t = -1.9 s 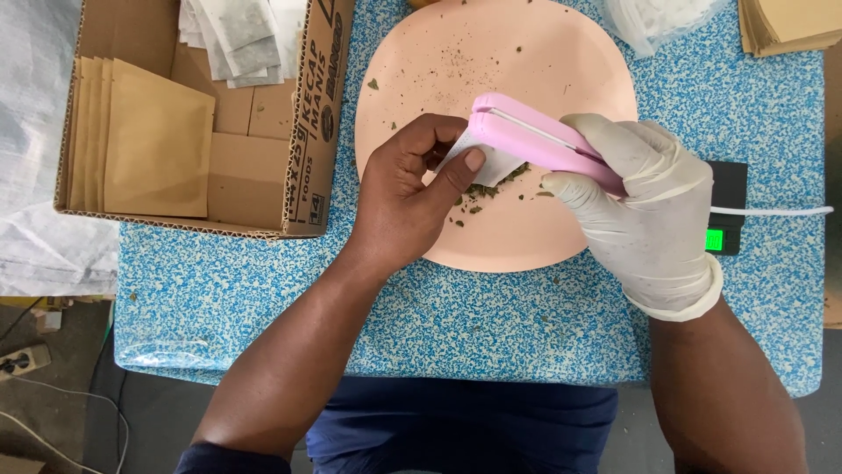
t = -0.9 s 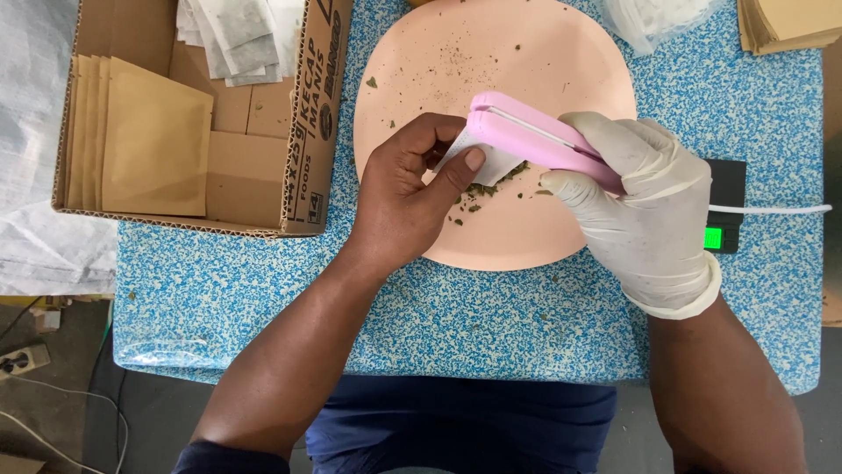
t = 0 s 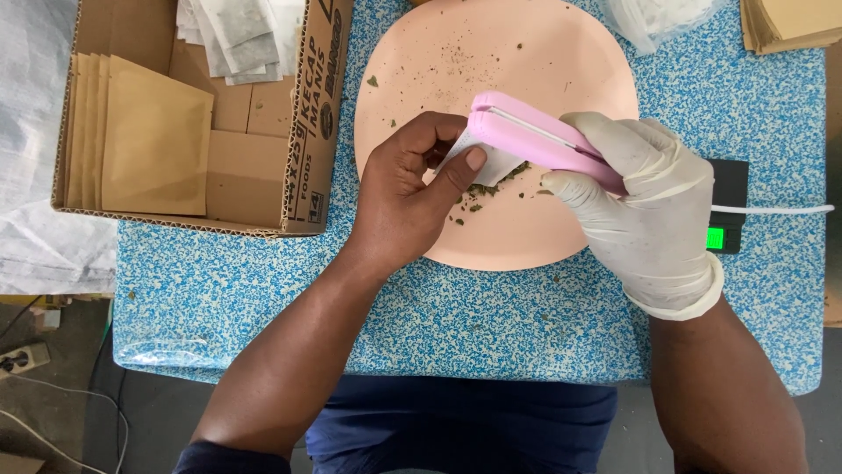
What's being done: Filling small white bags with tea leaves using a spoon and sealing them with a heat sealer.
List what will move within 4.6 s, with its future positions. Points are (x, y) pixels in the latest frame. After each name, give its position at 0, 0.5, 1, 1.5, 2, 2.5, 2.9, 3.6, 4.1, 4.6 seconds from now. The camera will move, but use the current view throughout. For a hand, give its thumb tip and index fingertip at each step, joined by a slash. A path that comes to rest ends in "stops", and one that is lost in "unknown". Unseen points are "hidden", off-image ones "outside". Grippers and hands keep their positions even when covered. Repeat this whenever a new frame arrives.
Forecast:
pink heat sealer: (558, 142) (558, 142) (558, 143) (557, 143) (557, 144) (696, 75) (794, 71) (756, 116) (761, 133) (761, 133)
small white tea bag: (491, 155) (491, 156) (490, 155) (491, 156) (491, 157) (494, 142) (497, 143) (491, 135) (490, 198) (438, 251)
left hand: (479, 154)/(483, 135) (477, 153)/(482, 133) (478, 155)/(483, 135) (478, 155)/(483, 133) (479, 154)/(483, 135) (470, 147)/(472, 139) (471, 149)/(474, 139) (461, 143)/(462, 129) (464, 205)/(465, 194) (410, 250)/(410, 245)
right hand: (544, 161)/(562, 139) (547, 162)/(562, 136) (544, 165)/(563, 134) (545, 162)/(562, 137) (544, 162)/(560, 138) (681, 106)/(708, 32) (758, 107)/(791, 53) (755, 126)/(791, 92) (537, 195)/(548, 138) (463, 237)/(457, 199)

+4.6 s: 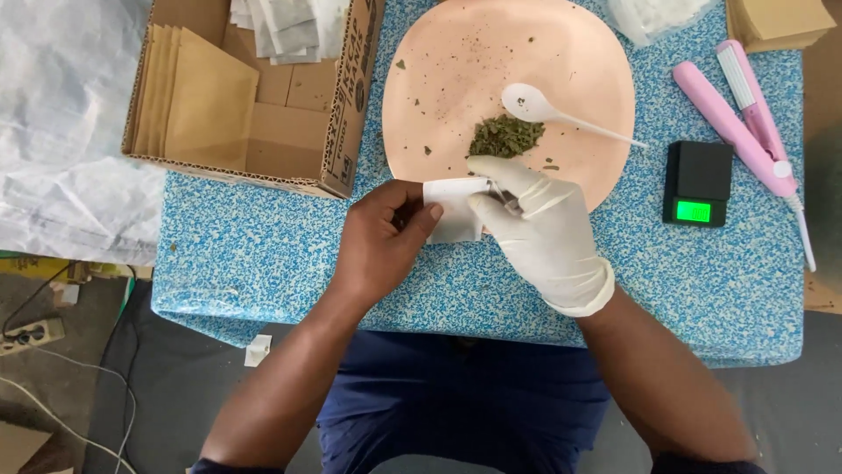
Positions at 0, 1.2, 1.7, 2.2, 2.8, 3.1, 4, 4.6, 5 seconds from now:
brown paper pouch: (781, 16) (781, 16) (727, 10) (659, 2) (492, 27) (523, 36) (509, 52) stops
left hand: (433, 204)/(432, 202) (504, 95)/(502, 79) (483, 94)/(488, 80) (516, 100)/(517, 77) (532, 94)/(532, 80) (546, 113)/(535, 82) (533, 108)/(531, 91) (537, 109)/(527, 87) (532, 102)/(530, 84)

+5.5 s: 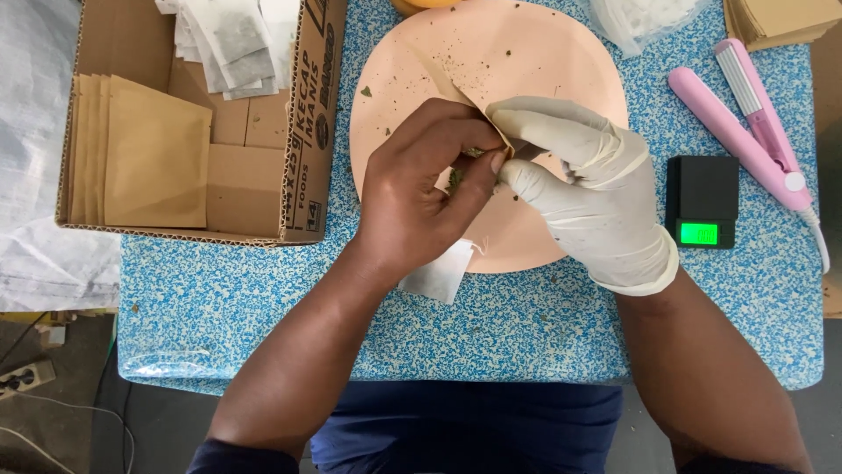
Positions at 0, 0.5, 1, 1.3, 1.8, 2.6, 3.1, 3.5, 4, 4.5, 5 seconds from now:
brown paper pouch: (463, 96) (456, 94) (452, 94) (441, 97) (495, 163) (408, 122) (490, 95) (484, 108) (476, 96) (513, 118) (537, 125)
left hand: (495, 154)/(500, 144) (503, 158)/(496, 151) (502, 154)/(497, 146) (486, 152)/(488, 150) (474, 163)/(475, 177) (466, 154)/(465, 163) (447, 124)/(396, 45) (432, 107)/(391, 25) (422, 99)/(409, 54) (456, 120)/(474, 99) (461, 123)/(484, 106)
right hand: (504, 163)/(500, 118) (499, 161)/(495, 121) (505, 162)/(497, 118) (501, 167)/(491, 127) (547, 145)/(510, 161) (497, 146)/(490, 149) (549, 111)/(549, 99) (540, 124)/(538, 103) (513, 143)/(527, 109) (524, 147)/(536, 97) (555, 128)/(562, 53)

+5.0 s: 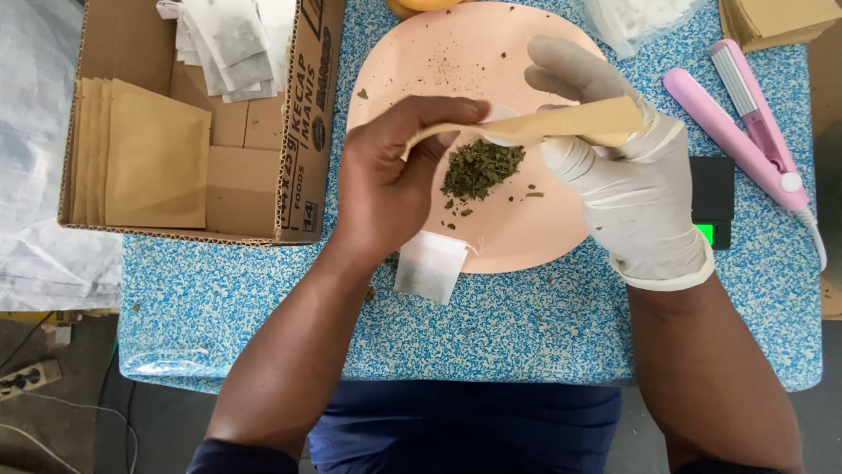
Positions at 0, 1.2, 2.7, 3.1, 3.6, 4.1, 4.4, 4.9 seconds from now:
brown paper pouch: (526, 126) (493, 126) (404, 128) (398, 128) (401, 129) (429, 133) (435, 137) (445, 143)
left hand: (453, 125)/(474, 107) (415, 139)/(424, 77) (337, 88)/(327, 29) (306, 86)/(331, 36) (297, 85)/(344, 41) (368, 91)/(377, 29) (377, 104)/(377, 34) (371, 97)/(400, 42)
right hand: (544, 129)/(550, 55) (510, 144)/(551, 47) (476, 153)/(464, 140) (483, 155)/(460, 148) (478, 167)/(459, 158) (480, 176)/(460, 172) (476, 176)/(448, 163) (462, 181)/(435, 153)

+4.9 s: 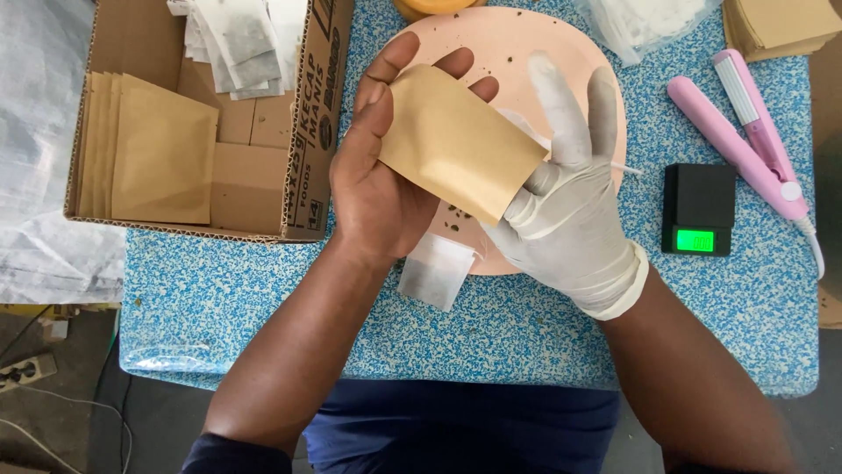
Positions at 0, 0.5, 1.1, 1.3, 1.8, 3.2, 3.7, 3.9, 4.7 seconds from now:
brown paper pouch: (455, 145) (447, 152) (442, 151) (440, 150) (458, 131) (414, 144) (440, 152) (440, 159) (435, 166)
left hand: (384, 97)/(413, 44) (350, 84)/(406, 54) (374, 92)/(405, 46) (375, 90)/(404, 45) (351, 100)/(338, 20) (427, 185)/(421, 73) (456, 187)/(444, 91) (453, 191)/(442, 97) (449, 203)/(437, 101)
right hand: (469, 183)/(445, 154) (460, 198)/(435, 167) (447, 199)/(432, 160) (446, 197)/(434, 157) (481, 172)/(461, 133) (527, 169)/(500, 167) (477, 274)/(488, 258) (471, 269)/(469, 250) (475, 229)/(468, 229)

